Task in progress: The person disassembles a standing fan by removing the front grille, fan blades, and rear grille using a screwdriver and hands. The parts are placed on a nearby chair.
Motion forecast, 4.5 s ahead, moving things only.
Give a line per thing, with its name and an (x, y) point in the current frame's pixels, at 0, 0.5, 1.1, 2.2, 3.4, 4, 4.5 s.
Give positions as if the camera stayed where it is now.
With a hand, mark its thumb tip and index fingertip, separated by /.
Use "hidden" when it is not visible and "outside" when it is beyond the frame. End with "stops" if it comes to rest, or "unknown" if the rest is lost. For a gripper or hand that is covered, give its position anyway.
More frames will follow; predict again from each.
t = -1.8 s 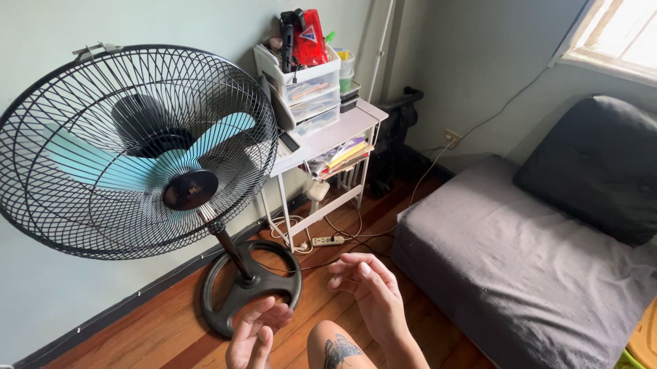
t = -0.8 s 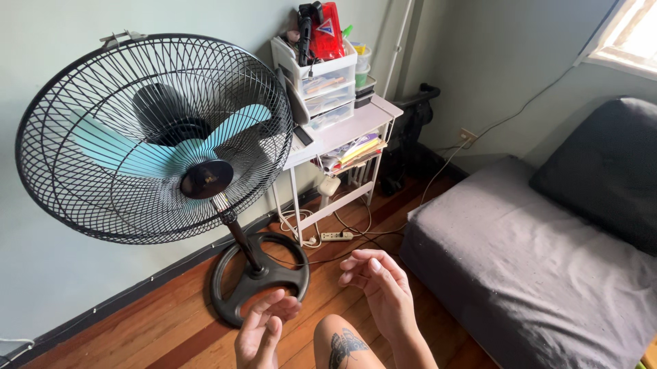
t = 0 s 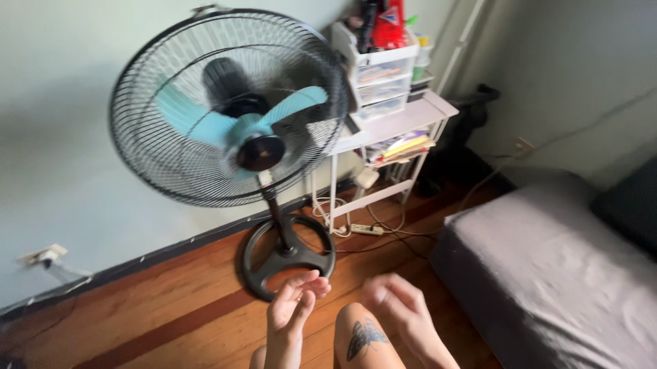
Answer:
blue-handled screwdriver: hidden hidden (340, 255) (348, 81) (288, 28) (284, 20) (278, 12)
left hand: (310, 293)/(316, 273) (306, 286)/(311, 270) (285, 271)/(285, 257) (183, 122)/(112, 85) (200, 20)/(199, 20) stops
right hand: (379, 295)/(371, 295) (362, 365)/(359, 360) (350, 270)/(342, 252) (333, 85)/(336, 75) (296, 37)/(295, 24) (293, 28)/(291, 20) (286, 18)/(286, 4)

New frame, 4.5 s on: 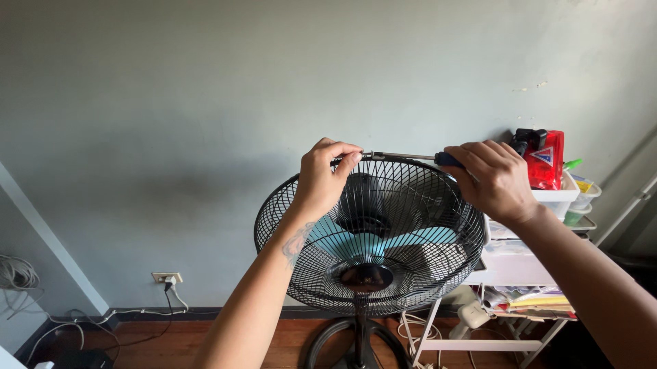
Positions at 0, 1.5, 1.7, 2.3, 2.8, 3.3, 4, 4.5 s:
blue-handled screwdriver: (438, 158) (447, 151) (448, 155) (450, 148) (449, 152) stops
right hand: (445, 165)/(450, 151) (456, 164)/(467, 141) (462, 157)/(463, 146) (467, 157)/(481, 128) (463, 166)/(475, 144) (462, 167)/(471, 149) (463, 171)/(473, 149) (459, 173)/(466, 150)

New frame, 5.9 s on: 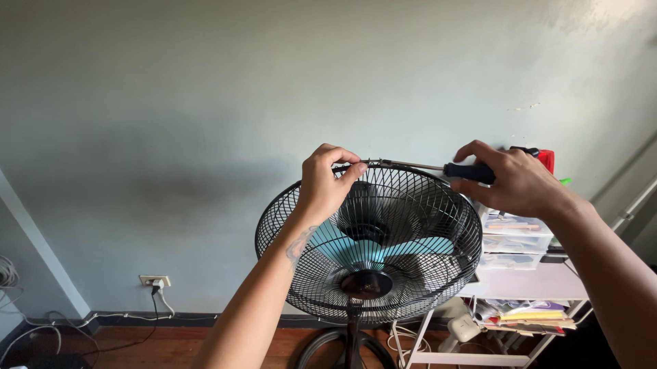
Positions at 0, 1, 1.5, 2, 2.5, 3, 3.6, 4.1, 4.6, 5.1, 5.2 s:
blue-handled screwdriver: (447, 169) (446, 171) (449, 172) (448, 170) (444, 172) (447, 170) (444, 168) (436, 179) (436, 170) stops
left hand: (365, 166)/(358, 162) (364, 166)/(358, 162) (365, 167)/(359, 161) (363, 165)/(359, 160) (362, 166)/(359, 161) (363, 165)/(361, 156) (424, 170)/(426, 167) (408, 182)/(414, 171) (410, 178)/(412, 172) (413, 178)/(416, 167) (407, 177)/(411, 170)
right hand: (455, 184)/(458, 165) (457, 186)/(457, 171) (464, 184)/(462, 161) (461, 185)/(461, 168) (456, 187)/(453, 174) (453, 178)/(456, 168) (468, 182)/(469, 154) (471, 163)/(474, 195) (475, 173)/(470, 165) (465, 176)/(468, 161) (464, 177)/(470, 157)

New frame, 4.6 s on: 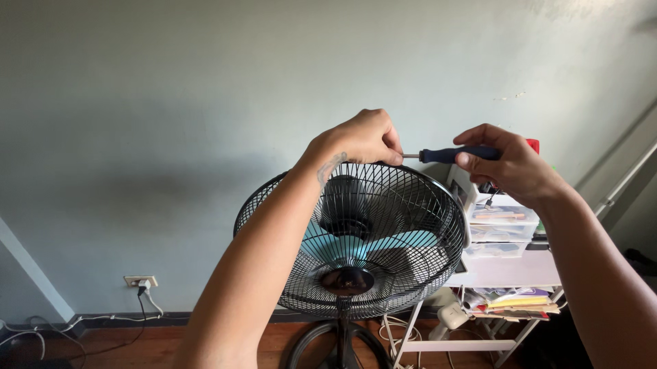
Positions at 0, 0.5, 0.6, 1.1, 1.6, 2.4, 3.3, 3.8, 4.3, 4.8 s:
left hand: (398, 164)/(400, 158) (401, 164)/(403, 153) (395, 163)/(398, 156) (403, 159)/(404, 154) (401, 164)/(400, 157) (409, 156)/(409, 148) (396, 151)/(391, 152) (396, 164)/(397, 153) (360, 144)/(354, 130) (323, 216)/(315, 151)
right hand: (462, 158)/(457, 150) (453, 161)/(455, 146) (452, 162)/(457, 142) (461, 150)/(459, 135) (464, 152)/(460, 139) (462, 174)/(458, 145) (454, 161)/(444, 162) (476, 140)/(464, 166) (462, 165)/(462, 152) (453, 168)/(464, 161)

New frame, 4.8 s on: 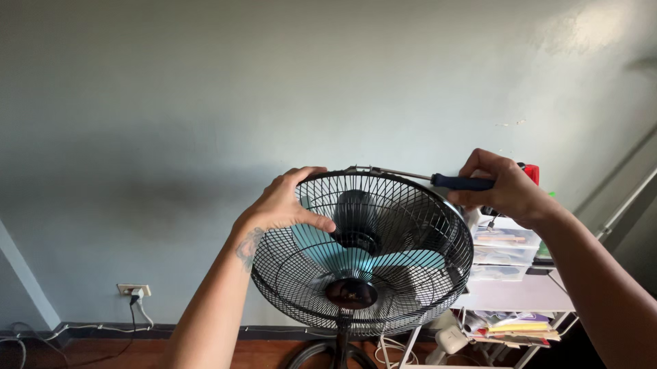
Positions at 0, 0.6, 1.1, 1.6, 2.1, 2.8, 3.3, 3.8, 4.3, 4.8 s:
blue-handled screwdriver: (434, 179) (440, 184) (443, 185) (444, 181) (445, 179) (456, 182) (379, 229) (372, 216) (390, 214) (448, 185)
left hand: (330, 234)/(324, 172) (334, 237)/(325, 173) (336, 237)/(327, 173) (338, 235)/(326, 166) (346, 231)/(341, 180) (341, 248)/(334, 195) (340, 245)/(336, 190) (338, 247)/(333, 174) (342, 246)/(342, 169) (366, 180)/(361, 165)
right hand: (455, 193)/(465, 188) (455, 192)/(461, 195) (453, 203)/(467, 185) (449, 198)/(463, 184) (445, 192)/(459, 181) (453, 183)/(466, 179) (371, 236)/(389, 195) (373, 237)/(367, 199) (386, 235)/(383, 197) (461, 197)/(458, 192)

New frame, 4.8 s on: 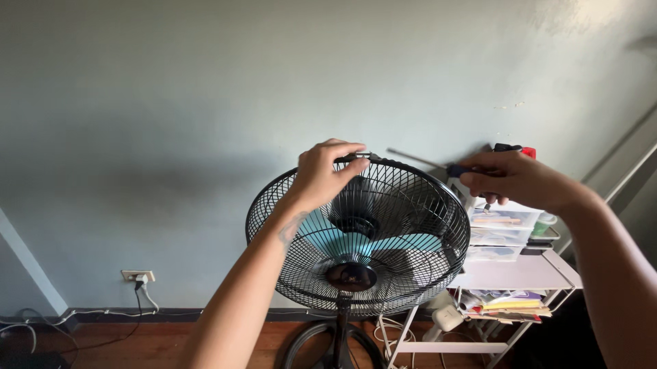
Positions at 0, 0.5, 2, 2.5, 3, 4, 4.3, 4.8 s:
blue-handled screwdriver: (451, 169) (438, 169) (438, 165) (441, 166) (444, 163) (457, 153) (438, 192) (399, 208)
left hand: (367, 166)/(362, 151) (373, 162)/(369, 154) (375, 163)/(371, 153) (378, 165)/(374, 154) (378, 166)/(374, 155) (372, 170)/(366, 138) (371, 173)/(366, 137) (370, 178)/(369, 164)
right hand: (463, 181)/(460, 176) (451, 177)/(444, 171) (449, 177)/(449, 174) (448, 174)/(447, 168) (454, 180)/(455, 168) (471, 155)/(476, 149) (428, 205)/(436, 186) (396, 226)/(389, 188)

